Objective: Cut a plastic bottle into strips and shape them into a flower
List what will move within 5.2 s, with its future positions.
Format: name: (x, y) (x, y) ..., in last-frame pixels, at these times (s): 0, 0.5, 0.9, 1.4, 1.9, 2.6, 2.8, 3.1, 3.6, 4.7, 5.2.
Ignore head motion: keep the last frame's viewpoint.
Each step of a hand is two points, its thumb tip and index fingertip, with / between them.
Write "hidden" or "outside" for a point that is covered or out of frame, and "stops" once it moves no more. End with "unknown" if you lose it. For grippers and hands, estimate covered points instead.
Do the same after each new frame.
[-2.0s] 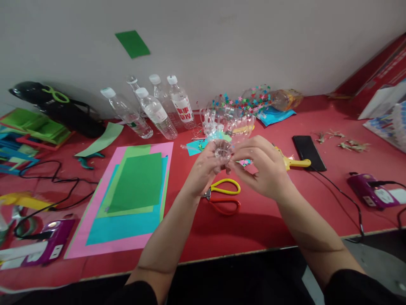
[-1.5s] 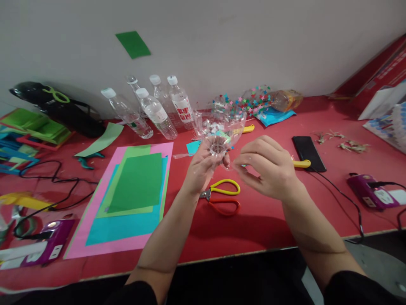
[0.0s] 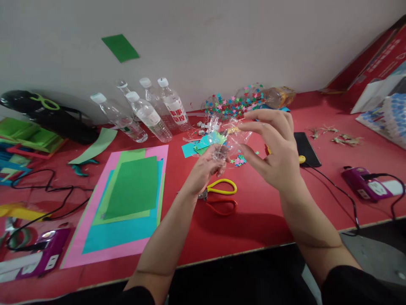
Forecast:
clear plastic bottle top cut into strips: (225, 141) (223, 141) (224, 142) (219, 140) (216, 141) (216, 140) (214, 141) (210, 143) (209, 141) (232, 139) (232, 141)
left hand: (226, 160)/(227, 152) (225, 160)/(226, 150) (225, 160)/(227, 152) (219, 157)/(225, 153) (223, 154)/(223, 153) (221, 158)/(221, 148) (221, 160)/(221, 146) (225, 157)/(218, 145) (222, 155)/(212, 143) (229, 159)/(229, 151) (229, 158)/(229, 152)
right hand: (242, 144)/(238, 132) (244, 145)/(243, 139) (246, 145)/(244, 149) (241, 154)/(240, 155) (228, 157)/(225, 160) (224, 159)/(222, 167) (226, 161)/(222, 166) (227, 165)/(220, 169) (232, 164)/(229, 170) (252, 132)/(246, 125) (252, 130)/(249, 132)

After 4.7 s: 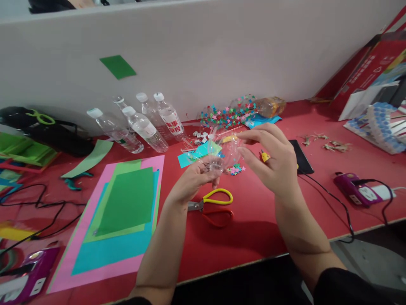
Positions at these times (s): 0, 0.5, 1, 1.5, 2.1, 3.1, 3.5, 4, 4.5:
clear plastic bottle top cut into strips: (224, 152) (224, 155) (218, 153) (214, 149) (209, 146) (202, 149) (201, 148) (217, 153) (216, 151)
left hand: (223, 172)/(223, 163) (223, 170)/(223, 163) (222, 166)/(221, 162) (221, 163)/(220, 162) (217, 165)/(218, 159) (212, 166)/(209, 151) (213, 162)/(209, 150) (223, 166)/(219, 157) (224, 167)/(220, 159)
right hand: (242, 148)/(236, 142) (242, 145)/(239, 147) (237, 150)/(226, 143) (223, 162)/(220, 159) (221, 162)/(216, 168) (221, 172)/(215, 176) (220, 172)/(213, 174) (241, 152)/(234, 143) (241, 153)/(236, 152)

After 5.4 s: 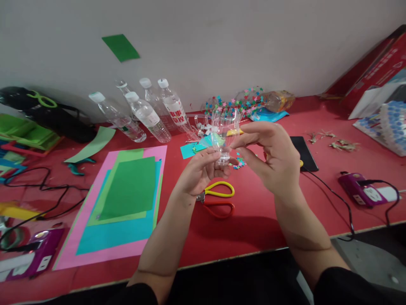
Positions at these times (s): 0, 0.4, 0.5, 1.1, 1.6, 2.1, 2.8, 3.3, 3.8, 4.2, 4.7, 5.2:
clear plastic bottle top cut into strips: (223, 138) (228, 144) (230, 145) (233, 145) (226, 142) (233, 143) (225, 140) (226, 141) (219, 138) stops
left hand: (221, 154)/(228, 154) (226, 157)/(232, 157) (227, 158)/(234, 158) (229, 158)/(236, 159) (223, 154)/(230, 152) (230, 159)/(231, 155) (229, 157)/(224, 150) (227, 155)/(226, 152) (219, 150)/(225, 150) (219, 150)/(224, 148) (220, 150)/(220, 149) (220, 149)/(219, 149)
right hand: (242, 148)/(240, 132) (246, 144)/(246, 122) (246, 144)/(250, 116) (250, 139)/(255, 114) (248, 145)/(247, 125) (253, 139)/(244, 136) (247, 140)/(245, 130) (245, 143)/(242, 145) (237, 153)/(237, 155) (238, 152)/(240, 151) (227, 155)/(231, 148) (228, 154)/(232, 140)

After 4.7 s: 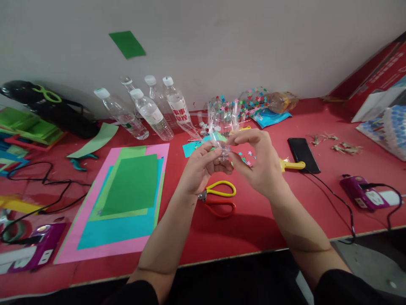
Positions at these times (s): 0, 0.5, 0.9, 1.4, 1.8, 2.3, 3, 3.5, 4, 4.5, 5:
clear plastic bottle top cut into strips: (222, 135) (223, 135) (223, 134) (220, 133) (235, 142) (237, 143) (238, 143) (230, 139) (228, 140) (223, 137) (224, 136)
left hand: (225, 149)/(225, 148) (226, 148)/(224, 148) (228, 150)/(228, 144) (227, 151)/(224, 143) (236, 159)/(237, 152) (237, 160)/(238, 153) (237, 158)/(237, 156) (228, 154)/(234, 152) (230, 151)/(232, 153) (222, 148)/(228, 151) (226, 153)/(229, 145)
right hand: (232, 154)/(237, 147) (233, 153)/(239, 139) (234, 153)/(239, 130) (226, 167)/(231, 139) (257, 139)/(253, 125) (259, 137)/(258, 136) (262, 141)/(257, 142) (256, 145)/(253, 148) (238, 151)/(232, 152) (233, 152)/(226, 158) (237, 153)/(231, 157)

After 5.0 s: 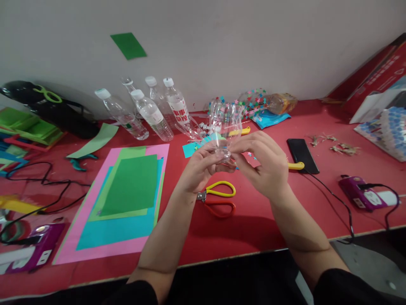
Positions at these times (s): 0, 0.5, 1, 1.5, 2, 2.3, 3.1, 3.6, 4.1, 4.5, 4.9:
clear plastic bottle top cut into strips: (224, 136) (220, 135) (229, 141) (235, 145) (236, 146) (238, 146) (234, 141) (229, 142) (221, 138) stops
left hand: (226, 153)/(229, 145) (226, 153)/(220, 143) (229, 156)/(228, 151) (236, 160)/(233, 156) (235, 159)/(232, 157) (234, 160)/(233, 159) (231, 155)/(232, 157) (231, 151)/(230, 154) (226, 147)/(222, 148) (225, 146)/(222, 147) (228, 151)/(218, 140)
right hand: (236, 153)/(230, 157) (232, 161)/(226, 165) (249, 147)/(244, 144) (255, 140)/(247, 128) (255, 140)/(247, 126) (258, 138)/(253, 135) (258, 144)/(259, 142) (238, 148)/(233, 150) (234, 151)/(225, 154) (233, 152)/(224, 157) (234, 155)/(227, 157)

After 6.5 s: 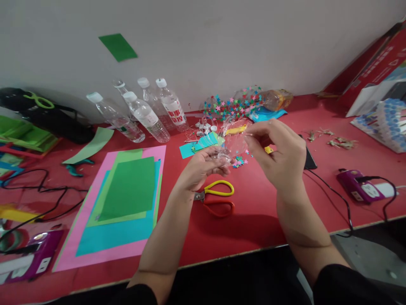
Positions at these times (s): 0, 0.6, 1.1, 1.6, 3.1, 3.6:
clear plastic bottle top cut into strips: (228, 146) (222, 140) (217, 138) (219, 138) (214, 139) (225, 143)
left hand: (228, 160)/(228, 154) (225, 154)/(222, 148) (223, 151)/(220, 146) (224, 152)/(223, 149) (224, 154)/(221, 145) (230, 159)/(230, 152)
right hand: (251, 136)/(245, 140) (248, 144)/(243, 145) (227, 155)/(226, 147) (229, 150)/(222, 150) (233, 153)/(227, 152) (249, 138)/(243, 132)

